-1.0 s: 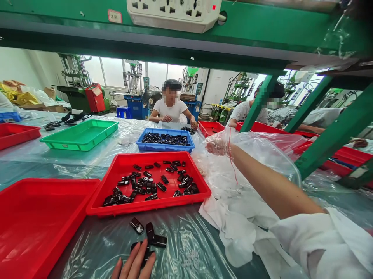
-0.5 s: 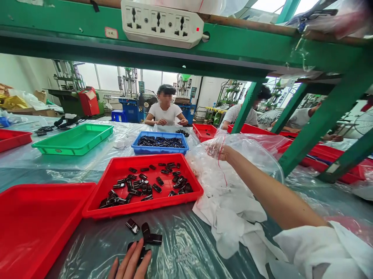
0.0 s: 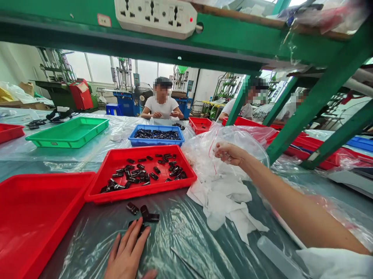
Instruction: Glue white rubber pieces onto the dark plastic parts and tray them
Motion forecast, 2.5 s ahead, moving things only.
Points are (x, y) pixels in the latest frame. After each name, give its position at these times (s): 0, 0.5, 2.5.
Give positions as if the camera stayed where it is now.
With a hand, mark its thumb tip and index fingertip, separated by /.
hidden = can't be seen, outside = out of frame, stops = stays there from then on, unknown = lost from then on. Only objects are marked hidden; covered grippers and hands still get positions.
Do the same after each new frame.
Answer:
handful of white rubber pieces: (220, 151) (233, 177) (181, 241)
left hand: (146, 259)/(150, 230) (149, 260)/(150, 228) (161, 251)/(158, 255)
right hand: (213, 143)/(209, 145) (220, 177)/(223, 175) (189, 252)/(174, 220)

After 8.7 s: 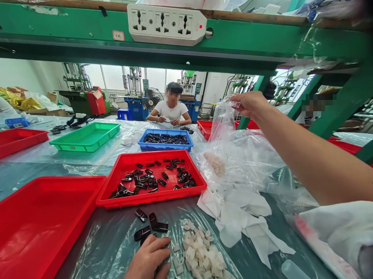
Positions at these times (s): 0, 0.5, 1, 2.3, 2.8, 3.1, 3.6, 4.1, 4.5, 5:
clear zip bag of white pieces: (220, 141) hidden hidden (237, 163) stops
translucent squeeze bottle: (294, 271) (294, 271) (294, 271) (294, 271) (294, 271) (298, 250) (297, 230) (290, 236) (284, 241) (284, 241)
dark plastic part: (147, 240) (147, 240) (147, 240) (147, 240) (147, 240) (147, 240) (147, 240) (147, 240) (148, 234) (160, 259)

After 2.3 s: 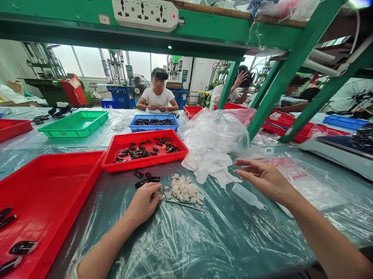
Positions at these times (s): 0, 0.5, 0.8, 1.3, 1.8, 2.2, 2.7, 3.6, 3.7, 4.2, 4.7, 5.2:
translucent squeeze bottle: (247, 196) (247, 196) (245, 181) (245, 169) (239, 170) (234, 172) stops
translucent squeeze bottle: (202, 173) (202, 173) (202, 173) (202, 173) (202, 173) (202, 173) (202, 173) (206, 171) (205, 171) (195, 184) (190, 195) (190, 196)
dark plastic part: (146, 185) (146, 185) (146, 185) (146, 185) (146, 185) (146, 182) (155, 189) (168, 200) (168, 201) (174, 205) (179, 214) (178, 215)
left hand: (159, 193)/(164, 186) (160, 189)/(162, 185) (162, 189)/(162, 186) (155, 184)/(155, 180) (137, 183)/(143, 182) (145, 187)/(152, 186) (157, 184)/(158, 184) (165, 187)/(170, 193) (165, 187)/(170, 193) (179, 210)/(179, 209) (182, 219)/(186, 220) (182, 220)/(185, 221)
right hand: (235, 171)/(233, 162) (250, 189)/(250, 181) (241, 182)/(241, 176) (236, 168)/(238, 163) (200, 173)/(197, 168) (200, 176)/(197, 173) (203, 174)/(207, 159) (197, 177)/(198, 169) (197, 177)/(198, 170) (196, 184)/(188, 175) (199, 187)/(183, 185) (198, 188)/(182, 189)

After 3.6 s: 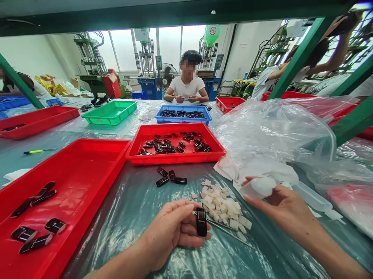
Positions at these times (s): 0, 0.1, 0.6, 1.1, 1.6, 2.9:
translucent squeeze bottle: (259, 188) (257, 187) (244, 208) (238, 226) (237, 227) (240, 228)
dark plastic part: (201, 222) (201, 222) (212, 237) (221, 255) (220, 257) (220, 259)
left hand: (198, 203)/(201, 209) (199, 203)/(202, 209) (225, 254)/(220, 245) (231, 273)/(233, 270) (231, 275)/(233, 271) (234, 276)/(231, 274)
right hand: (244, 194)/(243, 181) (243, 193)/(242, 182) (245, 206)/(233, 191) (253, 215)/(227, 207) (252, 217)/(225, 212) (251, 223)/(228, 215)

